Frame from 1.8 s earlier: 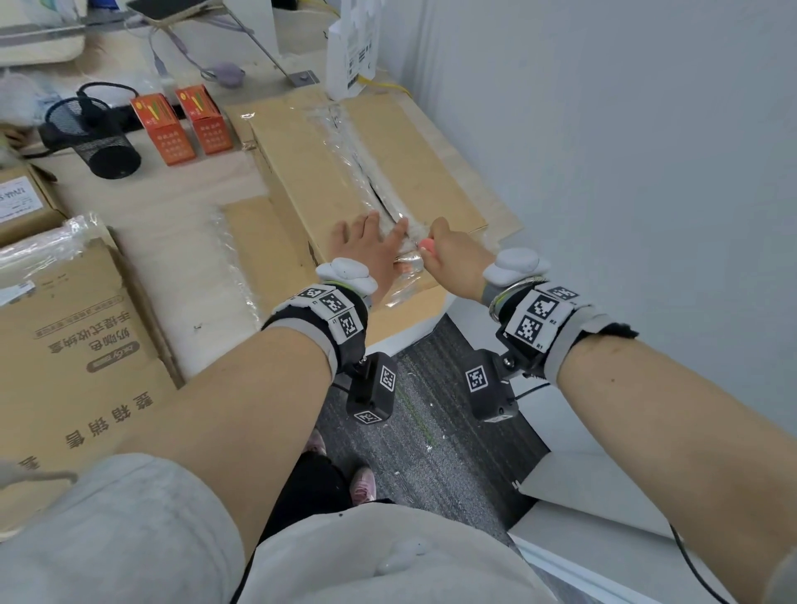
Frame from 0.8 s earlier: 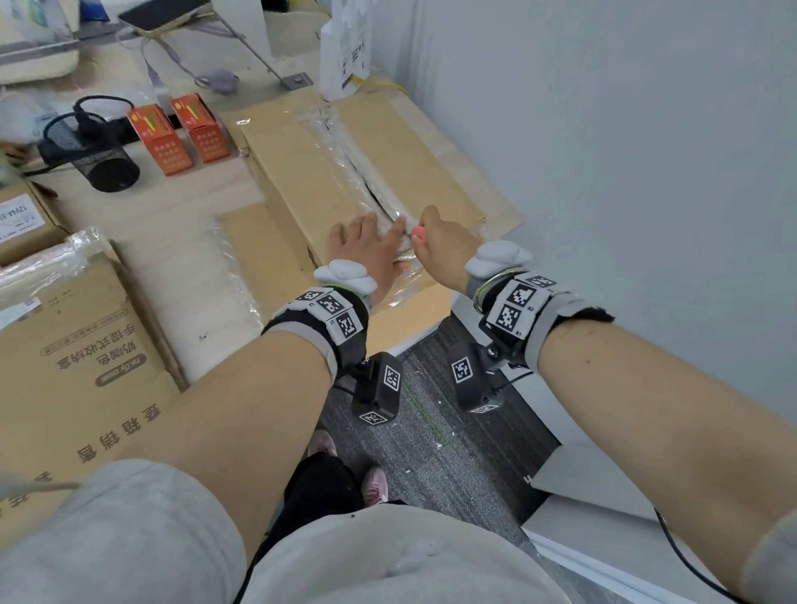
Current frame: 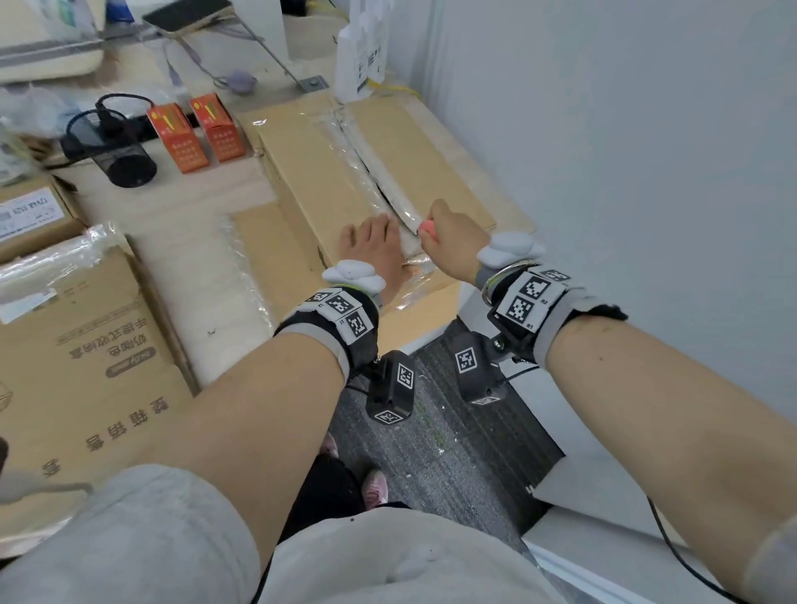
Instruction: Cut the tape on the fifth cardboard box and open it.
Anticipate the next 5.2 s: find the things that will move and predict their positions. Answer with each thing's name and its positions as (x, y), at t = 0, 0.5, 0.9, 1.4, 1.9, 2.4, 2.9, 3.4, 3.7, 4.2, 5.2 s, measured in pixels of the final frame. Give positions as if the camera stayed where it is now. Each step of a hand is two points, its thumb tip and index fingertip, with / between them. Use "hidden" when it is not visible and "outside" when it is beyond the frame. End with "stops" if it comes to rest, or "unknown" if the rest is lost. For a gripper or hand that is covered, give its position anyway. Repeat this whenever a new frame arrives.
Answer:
small pink box cutter: (427, 228) (434, 240) (421, 183) (360, 114) (342, 105) (343, 115) (351, 128) (360, 145) (361, 144) (367, 161) (377, 181)
left hand: (414, 263)/(390, 215) (414, 264)/(392, 212) (403, 215)/(384, 214) (329, 151)/(324, 122) (334, 146)/(327, 119) (333, 146)/(328, 122) (349, 155)/(337, 130) (347, 156)/(335, 133) (361, 172)/(347, 147) (357, 170)/(344, 146) (362, 188)/(352, 162)
right hand: (424, 230)/(431, 231) (436, 238)/(443, 237) (410, 178)/(421, 183) (350, 110)/(360, 113) (336, 103)/(345, 105) (338, 117)/(346, 115) (347, 129)/(357, 125) (355, 144)/(367, 143) (355, 144)/(367, 143) (364, 159)/(376, 160) (375, 178)/(387, 177)

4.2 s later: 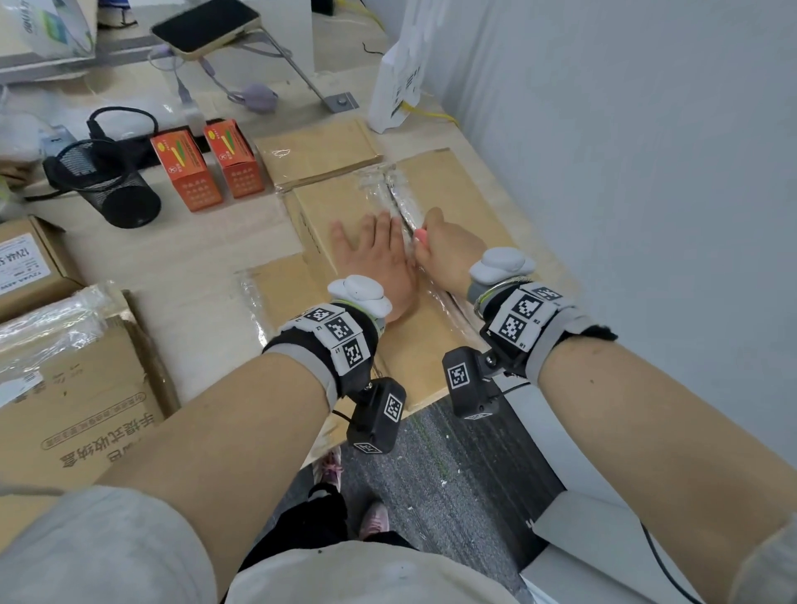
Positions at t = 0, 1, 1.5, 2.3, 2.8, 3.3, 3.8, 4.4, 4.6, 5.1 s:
small pink box cutter: (421, 235) (432, 262) (437, 270) (447, 286) (460, 305) (467, 312) (492, 337) (508, 354) (512, 359) (515, 362)
left hand: (410, 248)/(393, 213) (416, 272)/(403, 234) (428, 286)/(417, 246) (438, 305)/(422, 265) (441, 309)/(425, 265) (458, 329)/(439, 289) (458, 330)/(440, 288) (476, 349)/(466, 307) stops
right hand: (419, 236)/(431, 232) (432, 261)/(444, 256) (438, 272)/(450, 262) (448, 287)/(460, 278) (460, 309)/(473, 295) (472, 319)/(479, 306) (492, 340)/(500, 331) (507, 356)/(516, 350) (509, 360)/(517, 355) (512, 368)/(519, 361)

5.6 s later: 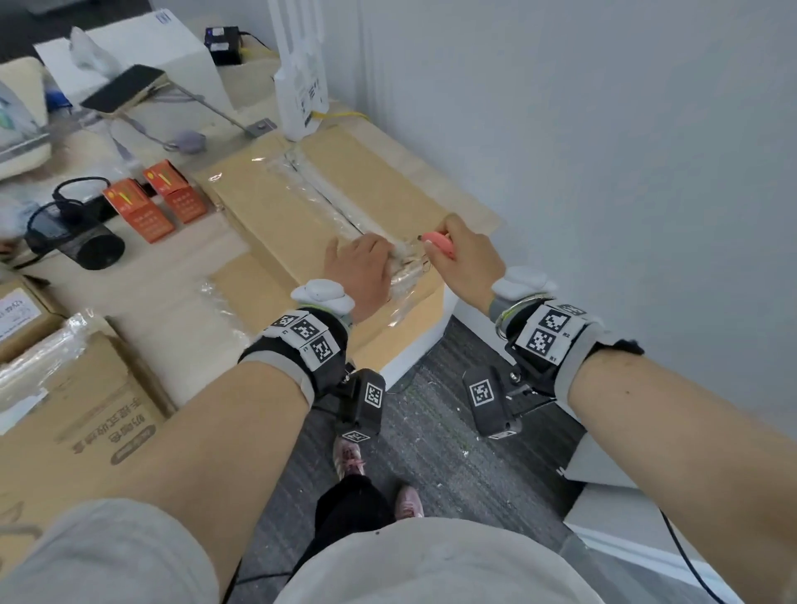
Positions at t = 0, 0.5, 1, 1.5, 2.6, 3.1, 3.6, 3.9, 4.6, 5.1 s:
brown taped cardboard box: (336, 214) (336, 214) (336, 214) (336, 214) (336, 214) (336, 214) (336, 214) (336, 214) (336, 214) (334, 232)
small pink box cutter: (437, 243) (428, 257) (424, 261) (419, 271) (428, 273) (429, 267) (425, 270) (422, 266) (425, 237) (328, 240)
left hand: (386, 261)/(388, 248) (390, 251)/(388, 251) (396, 264)/(390, 262) (396, 258)/(393, 257) (391, 241)/(426, 213) (400, 255)/(445, 238) (399, 254)/(444, 240) (402, 243)/(446, 233) (408, 207)/(396, 205) (272, 198)/(268, 181)
right hand: (425, 243)/(435, 244) (423, 256)/(426, 257) (418, 258)/(426, 252) (418, 267)/(417, 269) (429, 266)/(433, 273) (430, 261)/(436, 266) (426, 262)/(428, 270) (418, 263)/(423, 269) (415, 230)/(404, 221) (308, 286)/(325, 240)

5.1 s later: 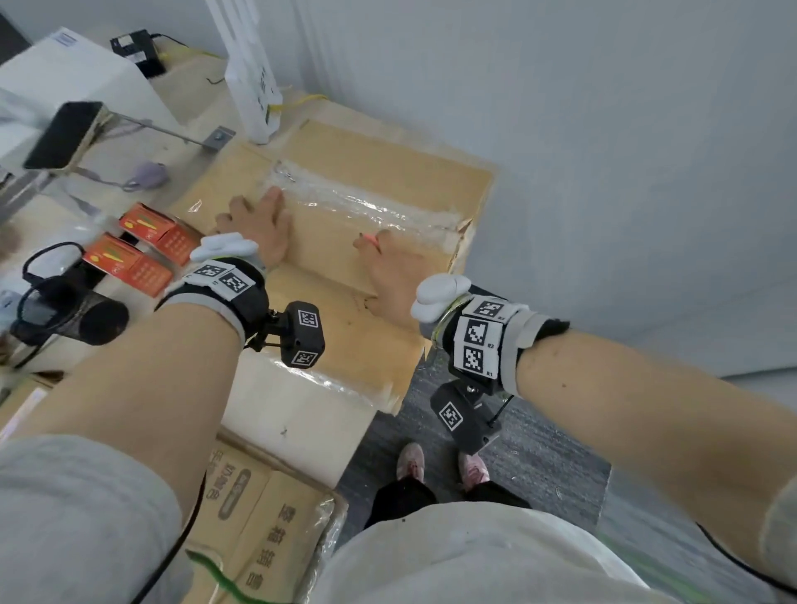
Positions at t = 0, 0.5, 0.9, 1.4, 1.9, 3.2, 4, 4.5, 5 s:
brown taped cardboard box: (361, 230) (402, 228) (389, 208) (402, 204) (423, 220) (410, 211) (401, 215) stops
small pink box cutter: (370, 240) (445, 222) (450, 182) (425, 224) (457, 232) (509, 224) (492, 259) (487, 263) (494, 259)
left hand: (287, 212)/(272, 196) (336, 245)/(307, 239) (366, 254)/(348, 261) (340, 259)/(331, 219) (366, 300)/(355, 258) (454, 233)/(461, 229) (467, 239)/(459, 234) (464, 236)/(462, 235) (460, 233)/(462, 233)
right hand: (365, 294)/(365, 241) (476, 257)/(442, 224) (442, 238)/(437, 193) (411, 304)/(413, 233) (479, 309)/(445, 238) (497, 223)/(501, 218) (497, 255)/(500, 249) (493, 257)/(495, 252) (502, 253)/(502, 250)

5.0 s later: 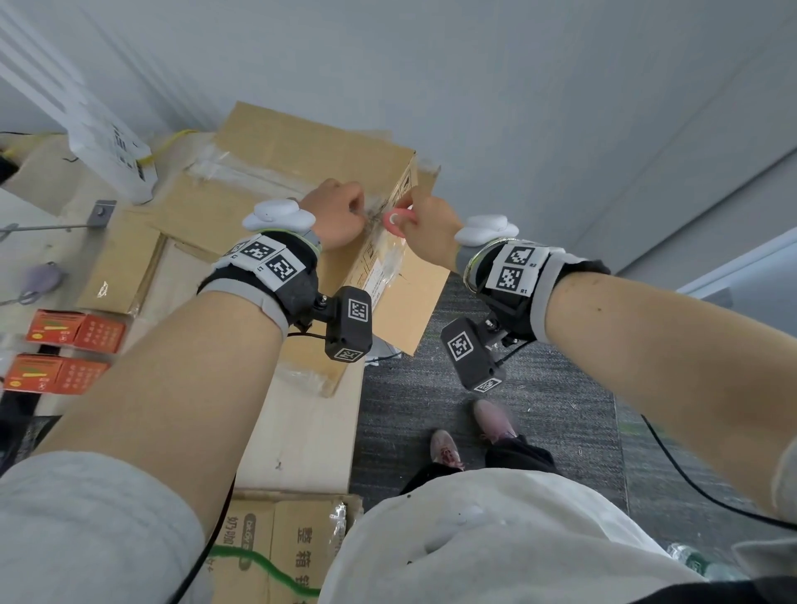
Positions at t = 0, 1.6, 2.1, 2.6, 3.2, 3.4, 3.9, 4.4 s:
brown taped cardboard box: (301, 214) (301, 213) (296, 210) (297, 207) (295, 205) (296, 206) (289, 202) (289, 197)
small pink box cutter: (397, 220) (382, 236) (406, 210) (414, 200) (408, 195) (407, 195) (403, 198) (376, 127)
left hand: (354, 209)/(359, 209) (359, 197)/(354, 209) (353, 194)/(363, 153) (371, 200)/(406, 145) (366, 197)/(405, 159) (365, 199)/(404, 160) (365, 196)/(383, 148) (336, 136)/(338, 165)
right hand: (400, 212)/(402, 209) (387, 226)/(382, 225) (401, 206)/(406, 205) (407, 197)/(414, 198) (404, 195)/(406, 200) (404, 195)/(404, 207) (396, 195)/(406, 195) (373, 129)/(377, 126)

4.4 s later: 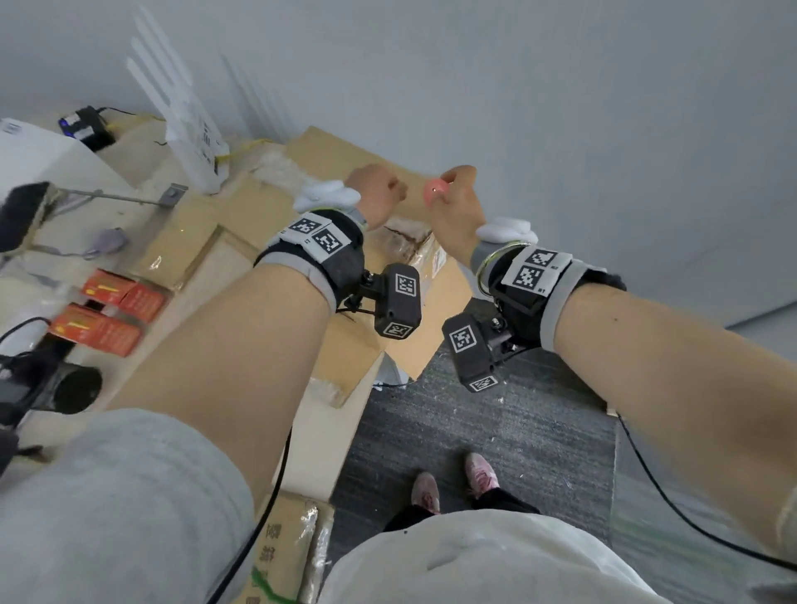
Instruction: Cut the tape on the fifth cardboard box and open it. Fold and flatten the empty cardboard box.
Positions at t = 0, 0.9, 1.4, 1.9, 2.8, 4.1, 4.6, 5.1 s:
brown taped cardboard box: (342, 224) (332, 222) (320, 225) (308, 227) (336, 258) (335, 264) (354, 245) (343, 278)
small pink box cutter: (436, 191) (123, 369) hidden hidden (16, 500) stops
left hand: (397, 181)/(392, 205) (115, 376)/(120, 377) unknown
right hand: (431, 183)/(436, 180) (236, 266)/(262, 240) unknown

